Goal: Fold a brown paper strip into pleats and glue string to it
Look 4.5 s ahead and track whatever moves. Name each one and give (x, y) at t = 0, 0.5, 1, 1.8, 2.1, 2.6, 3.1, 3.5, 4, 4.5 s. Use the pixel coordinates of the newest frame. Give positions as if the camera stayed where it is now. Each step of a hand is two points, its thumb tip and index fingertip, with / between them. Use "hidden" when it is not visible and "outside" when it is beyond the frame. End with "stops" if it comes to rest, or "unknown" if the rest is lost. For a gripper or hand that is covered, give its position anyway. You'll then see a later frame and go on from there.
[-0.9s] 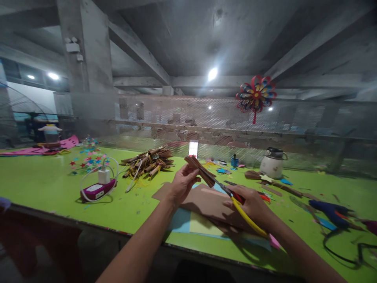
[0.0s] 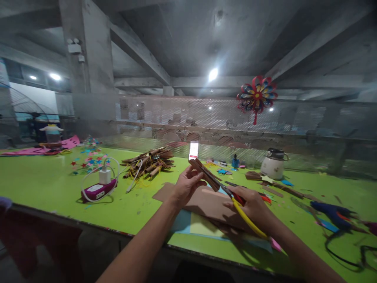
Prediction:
pleated brown paper strip: (206, 175) (206, 175) (206, 175) (205, 175) (206, 175) (209, 179) stops
left hand: (202, 174)/(201, 167) (204, 175)/(201, 166) (205, 175)/(201, 166) (204, 174)/(199, 167) (204, 175)/(201, 167) (207, 178)/(204, 171) (208, 178)/(204, 170) (209, 179)/(206, 170) (210, 180)/(207, 170) (207, 178)/(204, 170)

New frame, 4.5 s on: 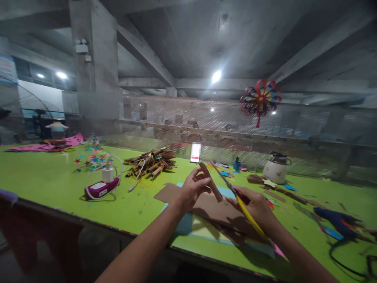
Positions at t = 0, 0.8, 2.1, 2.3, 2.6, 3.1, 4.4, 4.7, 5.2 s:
pleated brown paper strip: (211, 182) (209, 188) (211, 181) (209, 176) (207, 186) (215, 189) (217, 189) (213, 185) (207, 189)
scissors with red and yellow handles: (236, 194) (244, 189) (231, 209) (231, 209) (231, 209) (231, 209) (231, 209) (232, 208) (233, 205)
left hand: (210, 180)/(207, 172) (211, 183)/(217, 181) (212, 178)/(211, 174) (208, 177)/(207, 171) (196, 176)/(199, 163) (218, 192)/(220, 191) (219, 192)/(222, 188) (218, 187)/(220, 186) (213, 178)/(217, 181)
right hand: (232, 199)/(229, 192) (239, 186)/(231, 186) (211, 200)/(217, 203) (217, 191)/(218, 199) (226, 195)/(225, 200) (230, 194)/(224, 185) (226, 193)/(223, 186) (243, 211)/(234, 204) (238, 211)/(231, 205)

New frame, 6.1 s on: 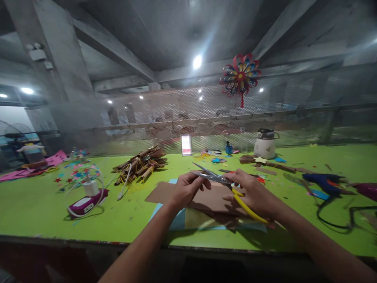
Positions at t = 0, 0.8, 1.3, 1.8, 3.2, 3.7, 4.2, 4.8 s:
pleated brown paper strip: (197, 180) (198, 180) (198, 180) (200, 178) (184, 182) (190, 182) (193, 180) (196, 177)
scissors with red and yellow handles: (230, 185) (231, 186) (232, 187) (236, 175) (241, 196) stops
left hand: (207, 178)/(210, 186) (207, 178)/(210, 186) (208, 177)/(211, 188) (209, 178)/(212, 178) (187, 166)/(184, 168) (189, 170)/(190, 167) (189, 169)/(195, 171) (194, 173)/(202, 177)
right hand: (227, 196)/(222, 179) (226, 197)/(222, 180) (227, 193)/(225, 186) (239, 185)/(230, 174) (186, 190)/(190, 193) (193, 188)/(192, 192) (192, 188)/(193, 190) (196, 184)/(195, 186)

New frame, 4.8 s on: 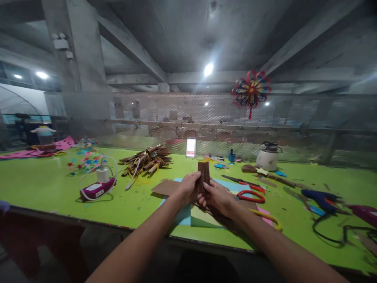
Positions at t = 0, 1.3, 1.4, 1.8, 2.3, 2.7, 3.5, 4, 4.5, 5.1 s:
pleated brown paper strip: (203, 177) (202, 170) (200, 171) (212, 177) (212, 185) (210, 182) (194, 174) (196, 171) (198, 171) (189, 171)
left hand: (202, 173)/(209, 178) (203, 170)/(204, 170) (202, 169)/(203, 170) (212, 177)/(209, 181) (216, 186)/(219, 188) (217, 179)/(215, 186) (197, 172)/(198, 173) (198, 171)/(199, 172) (199, 171)/(202, 172) (191, 172)/(193, 173)
right hand: (203, 183)/(202, 186) (198, 183)/(200, 194) (199, 182)/(202, 192) (210, 172)/(215, 177) (215, 176)/(212, 171) (214, 175)/(214, 174) (222, 168)/(226, 173) (248, 167)/(248, 171) (254, 175)/(253, 179) (219, 165)/(220, 166)

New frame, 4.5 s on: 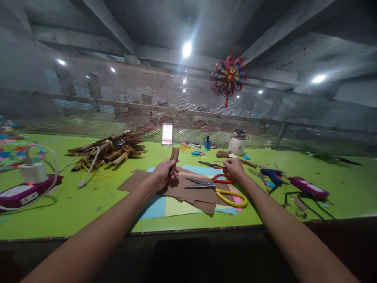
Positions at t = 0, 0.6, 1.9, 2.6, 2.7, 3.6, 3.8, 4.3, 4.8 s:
pleated brown paper strip: (173, 161) (163, 161) (168, 166) (174, 165) (176, 165) (186, 171) (188, 169) (187, 170) (184, 168)
left hand: (175, 161)/(178, 162) (165, 162)/(168, 163) (173, 166)/(173, 166) (180, 166)/(179, 169) (182, 168)/(181, 172) (187, 171)/(188, 177) (188, 171)/(191, 176) (188, 170)/(192, 175) (186, 169)/(189, 172)
right hand: (225, 161)/(224, 165) (195, 153)/(196, 154) (173, 173)/(172, 178) (176, 169)/(177, 172) (177, 169)/(179, 171) (191, 163)/(197, 163) (196, 158)/(199, 161) (194, 156)/(198, 160) (191, 158)/(194, 165)

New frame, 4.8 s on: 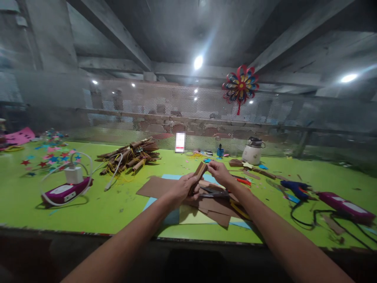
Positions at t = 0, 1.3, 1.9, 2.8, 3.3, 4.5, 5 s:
pleated brown paper strip: (199, 175) (186, 169) (199, 174) (195, 173) (200, 173) (190, 173) (191, 172)
yellow string: (205, 164) (186, 195) (194, 206) (191, 203) (193, 196) (187, 204) (188, 203)
left hand: (201, 176)/(204, 179) (189, 170)/(192, 170) (206, 186)/(207, 181) (201, 177)/(203, 176) (204, 179)/(202, 171) (195, 180)/(197, 176) (195, 180)/(196, 177)
right hand: (205, 165)/(208, 172) (195, 167)/(200, 175) (200, 167)/(206, 172) (194, 178)/(196, 173) (202, 163)/(203, 167) (283, 159)/(287, 162) (311, 175)/(318, 175)

